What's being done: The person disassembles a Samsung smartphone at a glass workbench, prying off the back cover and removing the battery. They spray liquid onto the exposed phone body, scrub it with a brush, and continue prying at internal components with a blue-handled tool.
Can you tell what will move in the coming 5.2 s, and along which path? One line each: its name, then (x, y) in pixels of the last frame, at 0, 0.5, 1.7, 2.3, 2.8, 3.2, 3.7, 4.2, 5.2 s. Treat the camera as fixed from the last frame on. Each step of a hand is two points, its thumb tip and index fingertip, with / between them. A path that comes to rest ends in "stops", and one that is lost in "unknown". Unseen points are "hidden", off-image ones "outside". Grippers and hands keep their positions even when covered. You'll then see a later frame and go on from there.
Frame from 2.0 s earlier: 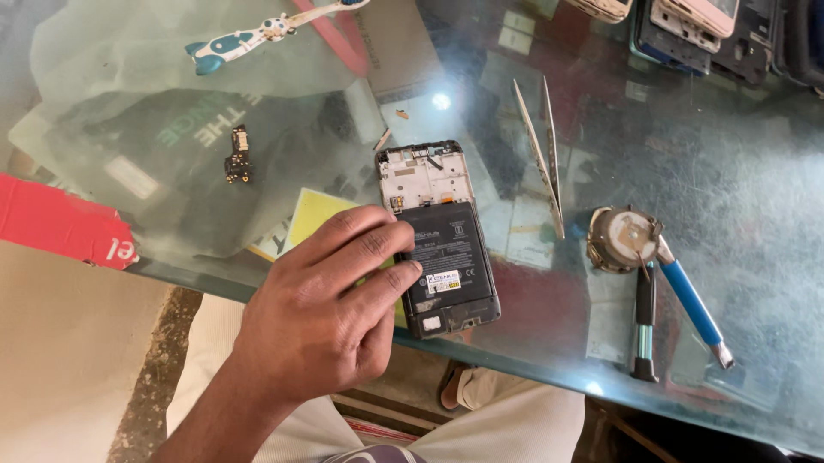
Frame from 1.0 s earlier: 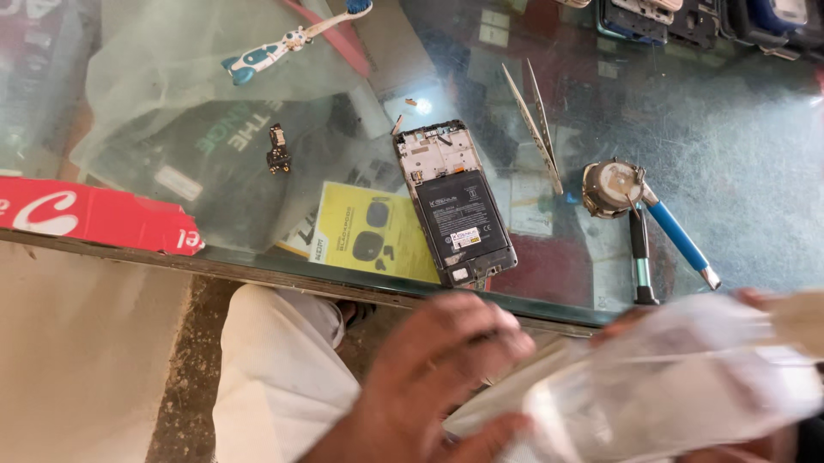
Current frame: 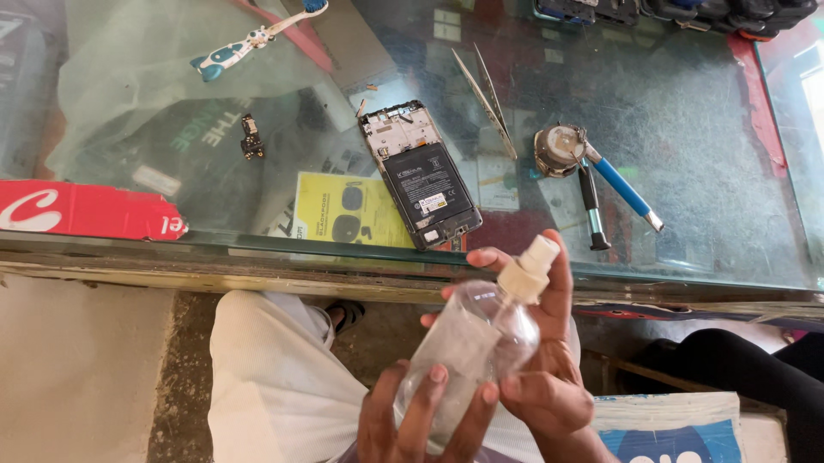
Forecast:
clear spray bottle: (472, 347) (486, 357) (517, 334) (541, 334) (533, 296) (523, 293) (542, 291) (506, 233) (697, 174)
left hand: (474, 397)/(487, 388) (504, 440)/(433, 358) (407, 228)/(424, 201) (405, 224)/(421, 199) (391, 212)/(401, 187) (370, 204)/(377, 164) (363, 202)/(369, 167) (363, 203)/(372, 169) (364, 204)/(362, 171)
right hand: (497, 381)/(556, 229) (502, 376)/(562, 225) (480, 323)/(523, 222) (504, 321)/(557, 227) (493, 288)/(543, 177) (484, 283)/(523, 171) (496, 283)/(554, 163) (462, 223)/(496, 86) unknown

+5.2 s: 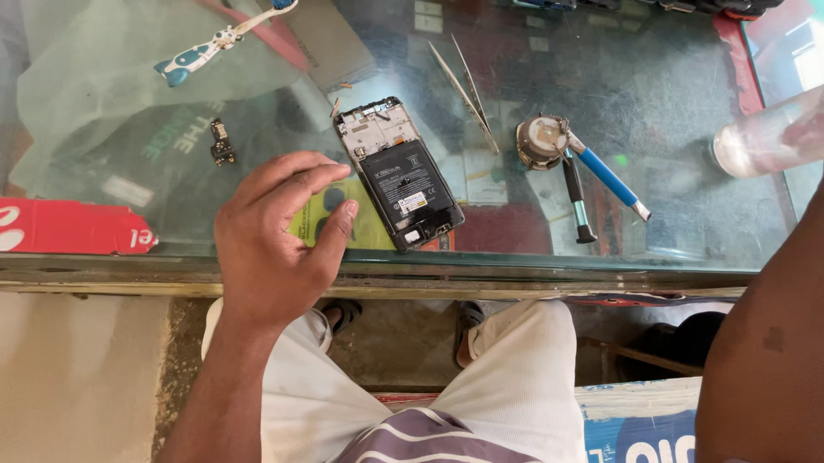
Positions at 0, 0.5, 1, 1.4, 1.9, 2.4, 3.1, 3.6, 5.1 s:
clear spray bottle: (675, 162) (749, 137) stops
blue-handled double-ended brush: (608, 176) (608, 176) (644, 195) (557, 258) (496, 221) (519, 172) (492, 210) (496, 268) (492, 292)
left hand: (346, 205)/(341, 172) (380, 214)/(386, 175) (384, 218)/(395, 185) (397, 220)/(409, 194) (409, 221)/(417, 191) (411, 221)/(420, 190) (403, 220)/(412, 189) (401, 216)/(410, 183) (405, 222)/(389, 189)

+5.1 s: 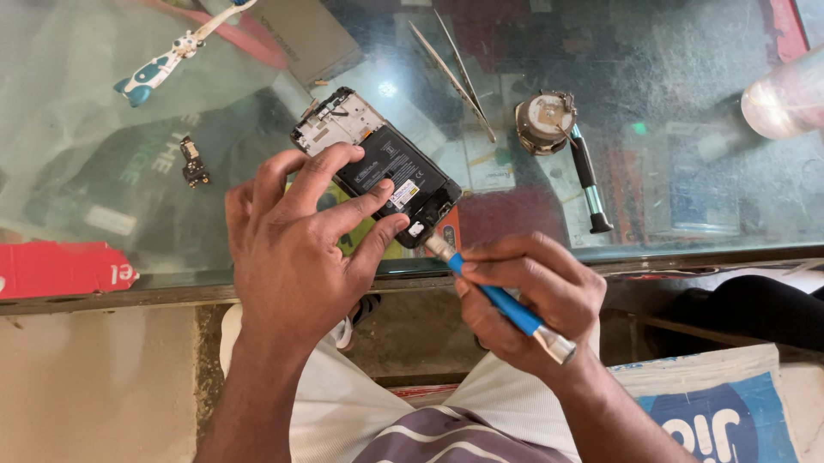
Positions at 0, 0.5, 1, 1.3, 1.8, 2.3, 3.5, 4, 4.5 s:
opened smartphone with black battery: (377, 167) (378, 167) (377, 168) (380, 167) (378, 167) (380, 165) (384, 168) (391, 166) (402, 170)
blue-handled double-ended brush: (497, 296) (493, 275) (522, 230) (499, 254) (444, 230) (435, 175) (451, 157) (417, 122) (429, 134)
left hand: (403, 222)/(383, 188) (404, 224)/(387, 187) (405, 224)/(387, 190) (402, 223)/(387, 188) (402, 220)/(325, 150) (403, 227)/(321, 143) (414, 225)/(344, 147) (417, 225)/(381, 182) (426, 231)/(389, 186)
right hand: (477, 255)/(489, 248) (475, 241)/(483, 229) (484, 228)/(490, 220) (470, 234)/(473, 223) (423, 210)/(419, 184) (408, 178)/(405, 155) (426, 170)/(417, 151) (393, 135)/(387, 110) (399, 139)/(392, 121)

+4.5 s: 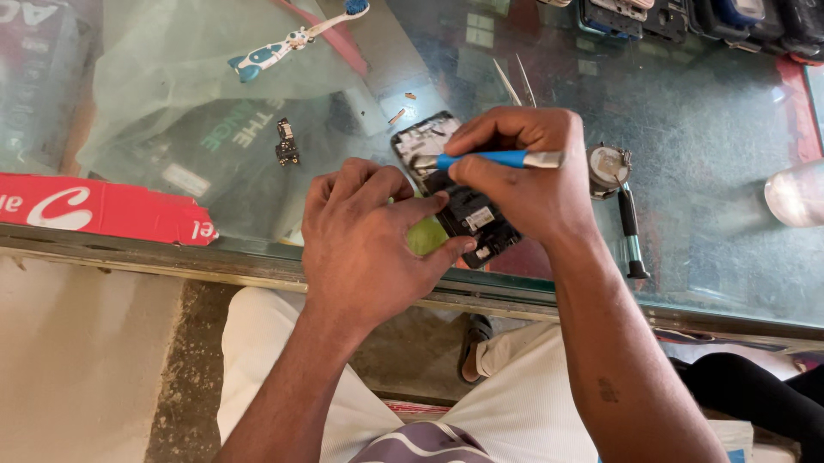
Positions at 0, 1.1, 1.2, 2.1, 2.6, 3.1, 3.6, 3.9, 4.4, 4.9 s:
opened smartphone with black battery: (455, 188) (455, 188) (458, 188) (457, 186) (454, 186) (454, 220) (457, 177) (450, 188) (447, 198) (452, 201)
blue-handled double-ended brush: (485, 159) (478, 159) (505, 141) (543, 317) (571, 306) (639, 326) (590, 336) (572, 330) (625, 307) (537, 362)
left hand: (466, 248)/(439, 200) (465, 247)/(438, 199) (464, 247)/(437, 199) (461, 238)/(437, 194) (464, 260)/(458, 198) (461, 254)/(484, 224) (437, 182)/(453, 167) (430, 195)/(449, 185) (422, 204)/(448, 199) (432, 214)/(457, 203)
right hand: (457, 159)/(454, 142) (460, 155)/(457, 138) (468, 151)/(466, 135) (521, 293)/(527, 279) (550, 300)/(550, 276) (613, 314)/(627, 291) (558, 310)/(579, 279) (539, 290)/(560, 270) (563, 253)/(587, 242) (520, 311)/(540, 297)

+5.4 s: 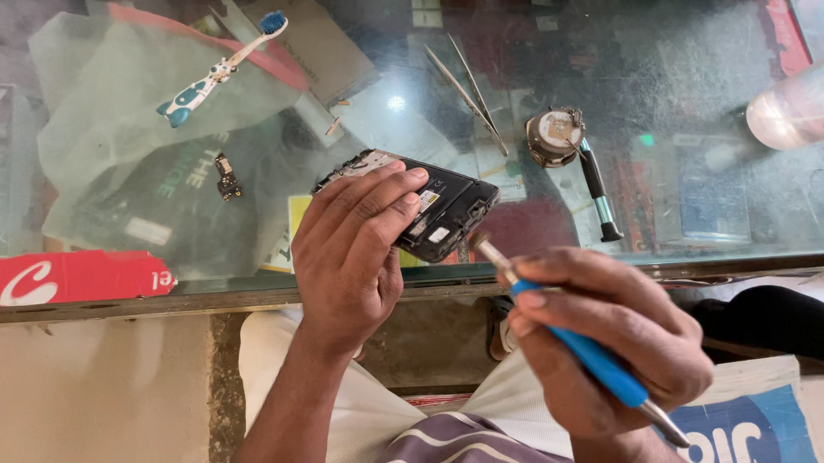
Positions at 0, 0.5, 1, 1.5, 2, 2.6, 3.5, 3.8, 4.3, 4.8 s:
opened smartphone with black battery: (411, 199) (409, 198) (396, 197) (397, 197) (393, 196) stops
blue-handled double-ended brush: (579, 343) (548, 381) (561, 255) (540, 249) (546, 238) (517, 278) (521, 262) (522, 283) stops
left hand: (396, 212)/(410, 203) (405, 213)/(423, 203) (392, 243)/(425, 219) (430, 236)/(433, 210) (424, 239)/(440, 204) (416, 236)/(441, 204) (411, 234)/(438, 203) stops
right hand: (518, 303)/(538, 278) (487, 334)/(511, 325) (527, 249)/(542, 229) (514, 250)/(514, 238) (503, 244)/(506, 232) (500, 251)/(502, 239) (493, 249)/(496, 236) (497, 253)/(505, 239) (501, 263)/(510, 252) (499, 262)/(504, 249)

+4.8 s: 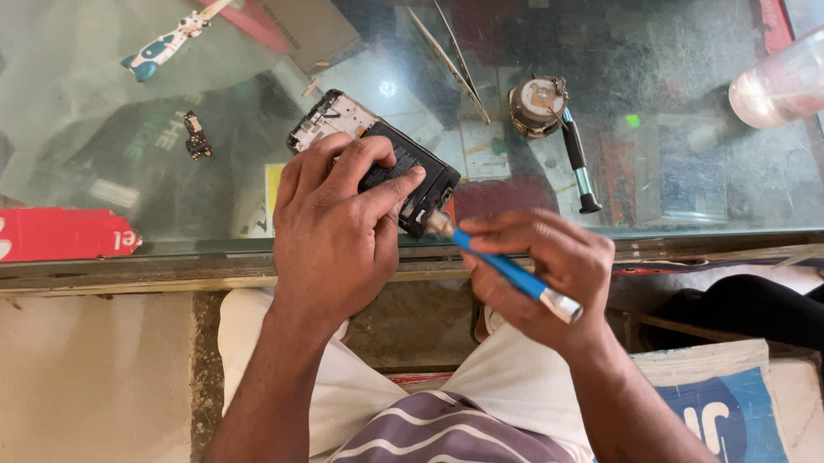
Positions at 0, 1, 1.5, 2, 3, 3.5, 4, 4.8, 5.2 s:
opened smartphone with black battery: (373, 162) (372, 163) (372, 164) (371, 165) (374, 166) (375, 164) (388, 163) (395, 165) (397, 164)
blue-handled double-ended brush: (501, 264) (542, 207) (520, 187) (516, 195) (484, 117) (501, 113) (451, 66) (429, 67) (455, 65)
left hand: (390, 205)/(418, 175) (402, 210)/(413, 179) (394, 219)/(398, 192) (389, 222)/(396, 194) (390, 223)/(397, 196) (392, 220)/(398, 196) (404, 221)/(410, 195) stops
right hand: (481, 237)/(485, 222) (510, 208)/(518, 190) (485, 192)/(497, 177) (483, 196)/(501, 184) (454, 120)/(473, 108) (467, 109)/(485, 99) (416, 67)/(440, 60) (392, 82)/(395, 74) (422, 63)/(419, 70)

